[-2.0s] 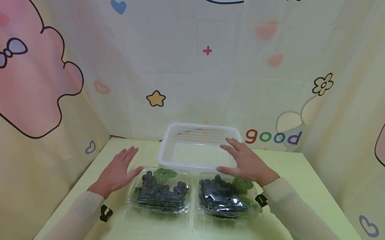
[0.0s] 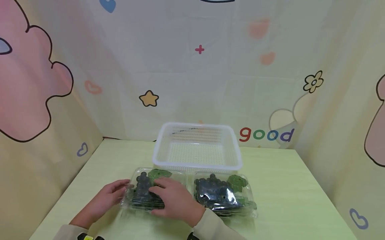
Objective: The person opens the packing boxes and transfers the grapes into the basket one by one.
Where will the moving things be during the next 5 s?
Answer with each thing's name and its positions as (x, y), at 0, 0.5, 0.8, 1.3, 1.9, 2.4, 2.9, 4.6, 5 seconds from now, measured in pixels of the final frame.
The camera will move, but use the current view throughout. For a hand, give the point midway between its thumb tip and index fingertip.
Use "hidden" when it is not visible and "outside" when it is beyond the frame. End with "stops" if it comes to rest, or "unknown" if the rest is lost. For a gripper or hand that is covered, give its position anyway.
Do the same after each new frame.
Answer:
right hand: (155, 195) (153, 196) (152, 196) (151, 196) (149, 199) (139, 195) (137, 195) (132, 193) (142, 193)

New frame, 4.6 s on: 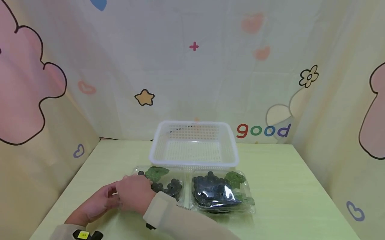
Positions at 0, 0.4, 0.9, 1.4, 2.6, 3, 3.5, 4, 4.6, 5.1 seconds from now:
clear plastic clamshell box: (151, 189) (152, 190) (152, 189) (152, 190) (152, 189) (152, 189) (148, 189) (140, 187) (134, 182) (131, 179)
bunch of dark grapes with leaves: (153, 187) (153, 187) (153, 187) (153, 187) (153, 187) (153, 187) (147, 192) (138, 191) (130, 187) (123, 185)
left hand: (133, 187) (134, 185) (135, 185) (134, 184) (135, 184) (135, 186) (129, 186) (123, 177) (120, 168) (119, 162)
right hand: (130, 193) (140, 192) (165, 195) (172, 194) (175, 195) (174, 189) (169, 185) (156, 175) (151, 162) (153, 154)

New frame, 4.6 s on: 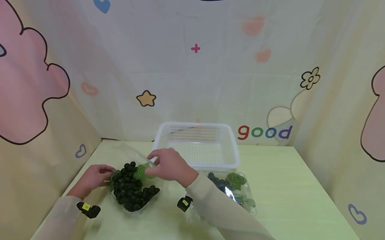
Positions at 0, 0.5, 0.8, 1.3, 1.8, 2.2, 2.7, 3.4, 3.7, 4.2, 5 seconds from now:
clear plastic clamshell box: (135, 183) (132, 180) (128, 179) (128, 178) (128, 178) (126, 178) (123, 182) (119, 189) (116, 194) (117, 198) (120, 197)
bunch of dark grapes with leaves: (131, 187) (124, 185) (121, 184) (121, 183) (121, 183) (117, 183) (110, 185) (98, 192) (93, 195) (92, 197) (96, 192)
left hand: (121, 168) (120, 163) (119, 160) (110, 161) (110, 178) (108, 175) (105, 174) (96, 178) (93, 180) (92, 180) (95, 176)
right hand: (152, 163) (154, 155) (156, 150) (153, 149) (150, 144) (153, 149) (157, 159) (157, 178) (156, 186) (157, 194) (164, 192)

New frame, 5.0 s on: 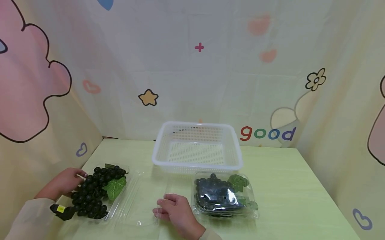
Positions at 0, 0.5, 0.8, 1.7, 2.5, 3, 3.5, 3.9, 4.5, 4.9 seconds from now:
clear plastic clamshell box: (121, 197) (122, 196) (122, 197) (122, 197) (126, 198) (136, 200) (143, 201) stops
bunch of dark grapes with leaves: (96, 191) (98, 190) (98, 190) (98, 190) (102, 191) (111, 193) (119, 194) stops
left hand: (96, 175) (96, 174) (96, 174) (98, 173) (101, 174) (109, 176) (116, 178) stops
right hand: (165, 193) (166, 198) (167, 195) (132, 187) (134, 191) (144, 193) (151, 194) (155, 195) (151, 180) (138, 176)

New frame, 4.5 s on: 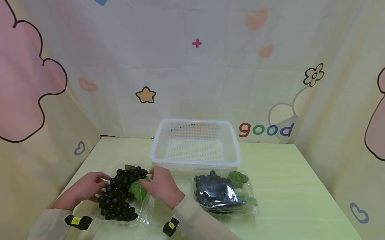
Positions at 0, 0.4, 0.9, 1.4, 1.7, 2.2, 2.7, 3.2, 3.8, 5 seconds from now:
bunch of dark grapes with leaves: (121, 193) (120, 192) (120, 193) (120, 193) (120, 192) (119, 190) (118, 189) (118, 189) (118, 188) (119, 178)
right hand: (150, 178) (137, 174) (125, 177) (125, 176) (130, 178) (132, 177) (127, 175) (128, 174) (123, 172) (122, 162)

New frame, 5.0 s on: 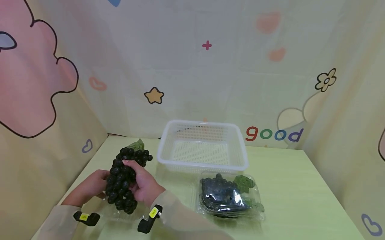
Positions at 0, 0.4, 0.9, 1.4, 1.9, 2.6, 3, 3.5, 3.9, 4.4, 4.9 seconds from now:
bunch of dark grapes with leaves: (125, 177) (133, 165) (153, 149) (170, 138) (180, 128) (184, 136) (182, 140) (185, 143) stops
right hand: (129, 161) (136, 151) (155, 136) (171, 125) (181, 117) (186, 125) (185, 132) (187, 136) (188, 138) (190, 140) (191, 135)

